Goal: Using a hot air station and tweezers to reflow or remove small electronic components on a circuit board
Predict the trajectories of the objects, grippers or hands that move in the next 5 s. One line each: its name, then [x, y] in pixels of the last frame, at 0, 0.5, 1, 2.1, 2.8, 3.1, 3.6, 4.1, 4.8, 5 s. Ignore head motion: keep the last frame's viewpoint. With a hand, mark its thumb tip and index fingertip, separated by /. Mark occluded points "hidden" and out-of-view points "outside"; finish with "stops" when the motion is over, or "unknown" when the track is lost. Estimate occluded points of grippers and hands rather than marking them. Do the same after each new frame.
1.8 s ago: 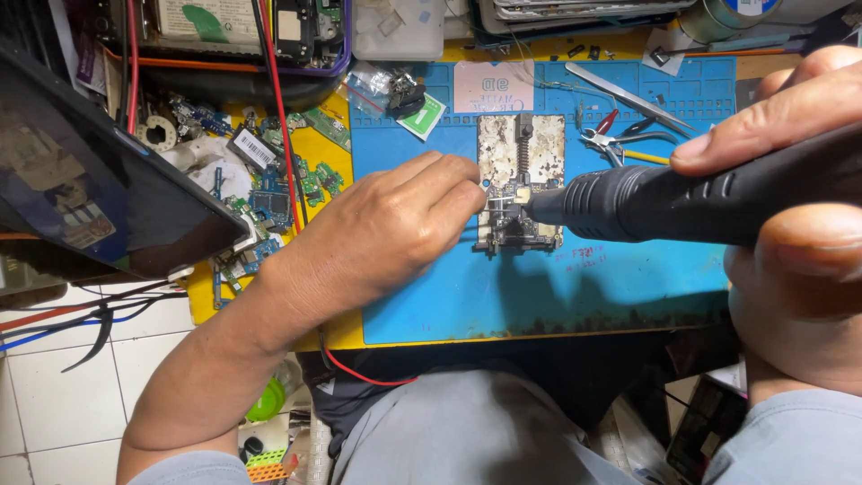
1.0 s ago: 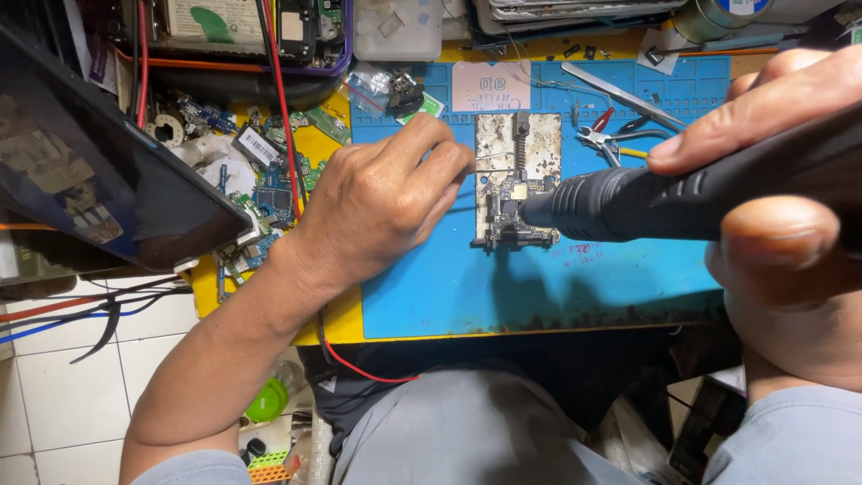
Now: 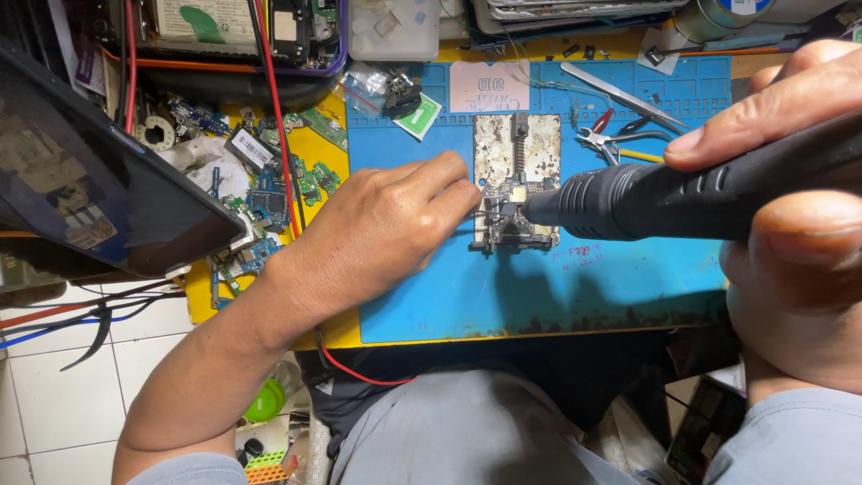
left hand: [436, 203]/[443, 211] [433, 207]/[443, 215] [419, 214]/[441, 212] [428, 208]/[453, 212] [422, 215]/[450, 212] [417, 216]/[448, 211] [437, 207]/[443, 211] [434, 205]/[439, 214] [424, 216]/[448, 213] [424, 215]/[448, 214]
right hand: [820, 215]/[690, 163] [822, 219]/[691, 166] [815, 215]/[688, 164] [809, 209]/[685, 164] [788, 218]/[673, 170] [796, 190]/[677, 156] [800, 197]/[681, 161] [811, 189]/[687, 156] [812, 199]/[684, 166] [812, 196]/[685, 164]

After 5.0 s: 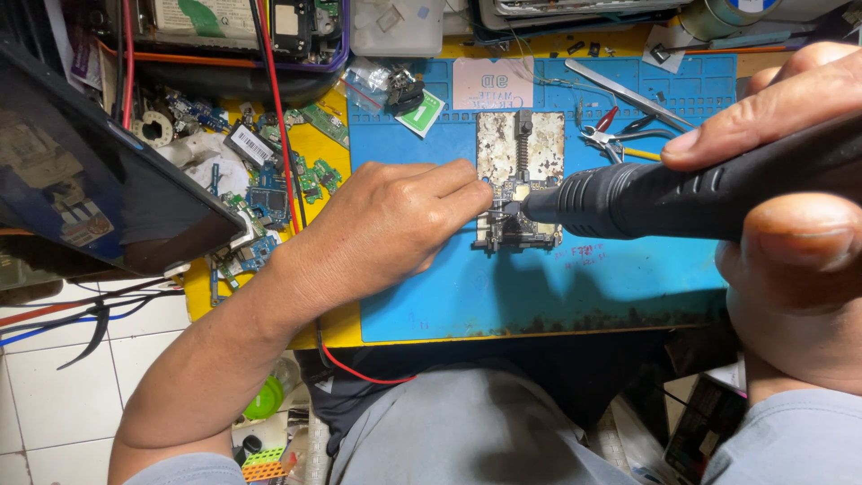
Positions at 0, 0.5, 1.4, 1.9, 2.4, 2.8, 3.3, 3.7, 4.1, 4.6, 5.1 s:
black hot air gun: [694, 197] [683, 201] [695, 187] [721, 179] [723, 177] [720, 179] [709, 189] [710, 187] [722, 185] [719, 188] [707, 189]
right hand: [831, 198]/[694, 163] [818, 181]/[690, 152] [816, 161]/[688, 139] outside/[757, 135] outside/[772, 141] outside/[766, 150] outside/[766, 176] outside/[753, 165] outside/[766, 147] outside/[761, 145] outside/[755, 154]

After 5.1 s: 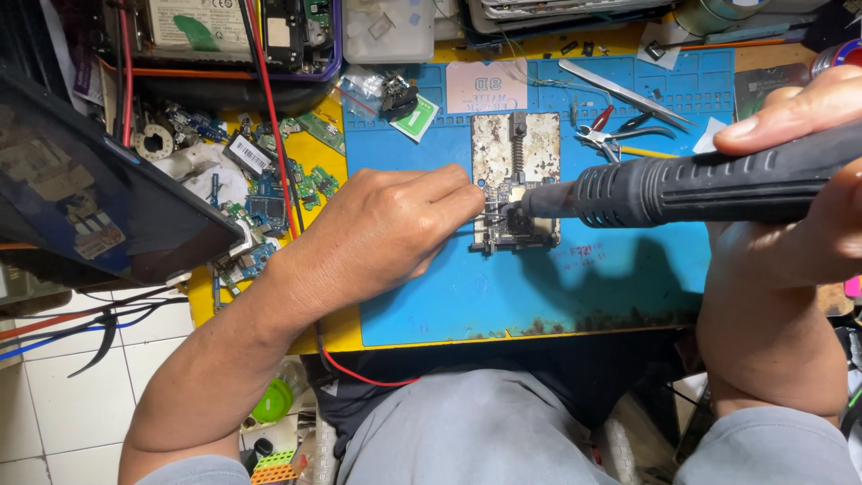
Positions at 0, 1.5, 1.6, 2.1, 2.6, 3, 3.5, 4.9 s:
right hand: outside/[748, 153] [857, 180]/[743, 157] [854, 181]/[744, 157] [858, 182]/[747, 161] [857, 185]/[738, 161] [860, 176]/[750, 158] [857, 188]/[731, 158] [849, 203]/[735, 166]

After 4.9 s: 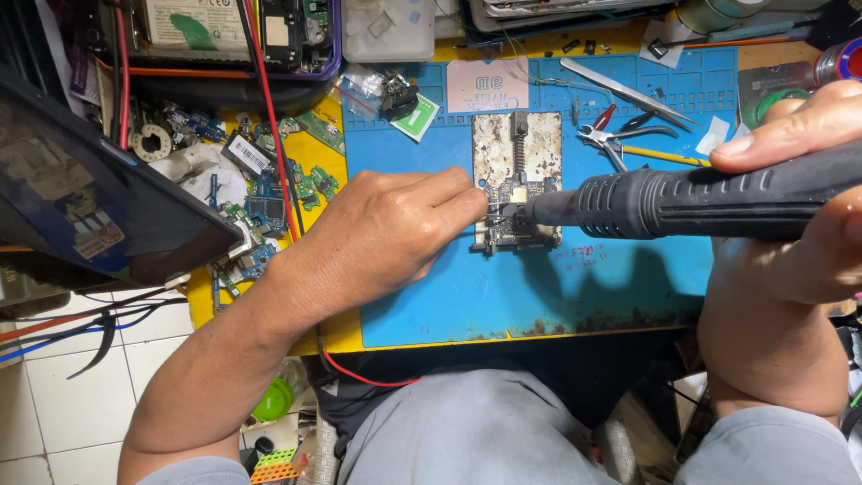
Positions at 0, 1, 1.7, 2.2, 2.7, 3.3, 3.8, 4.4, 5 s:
black hot air gun: [700, 202] [697, 206] [698, 203] [671, 202] [671, 195] [679, 198] stops
left hand: [420, 217]/[445, 221] [422, 221]/[448, 220] [426, 206]/[447, 206] [425, 207]/[449, 202] [419, 203]/[434, 208] [424, 202]/[436, 210] [419, 211]/[449, 205] stops
right hand: [855, 206]/[738, 167] [832, 221]/[768, 199] outside/[737, 182] [739, 221]/[656, 155] [733, 201]/[653, 153] [743, 197]/[663, 153] [777, 228]/[667, 164] [782, 235]/[665, 161] [754, 194]/[669, 171]

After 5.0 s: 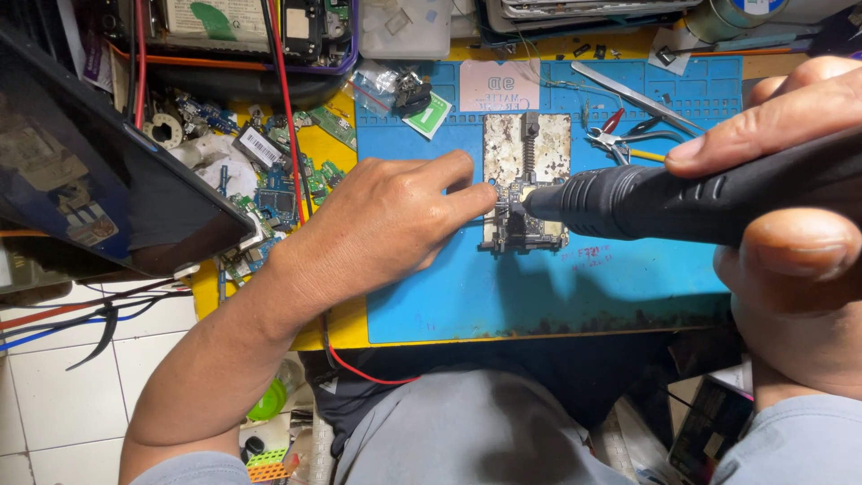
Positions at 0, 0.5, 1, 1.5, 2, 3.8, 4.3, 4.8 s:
black hot air gun: [700, 199] [772, 218] outside outside outside hidden [769, 253] [754, 229]
thin metal tweezers: [493, 206] [486, 191] [568, 155] [789, 168] [785, 175] [543, 205] [493, 211] [492, 210]
left hand: [430, 210]/[459, 205] [449, 204]/[467, 187] [552, 165]/[568, 150] [763, 144]/[747, 148] [751, 147]/[754, 149] [516, 205]/[501, 206] [477, 211]/[464, 212] [479, 213]/[459, 211]
right hand: [777, 194]/[687, 173] outside/[773, 198] outside outside outside unknown

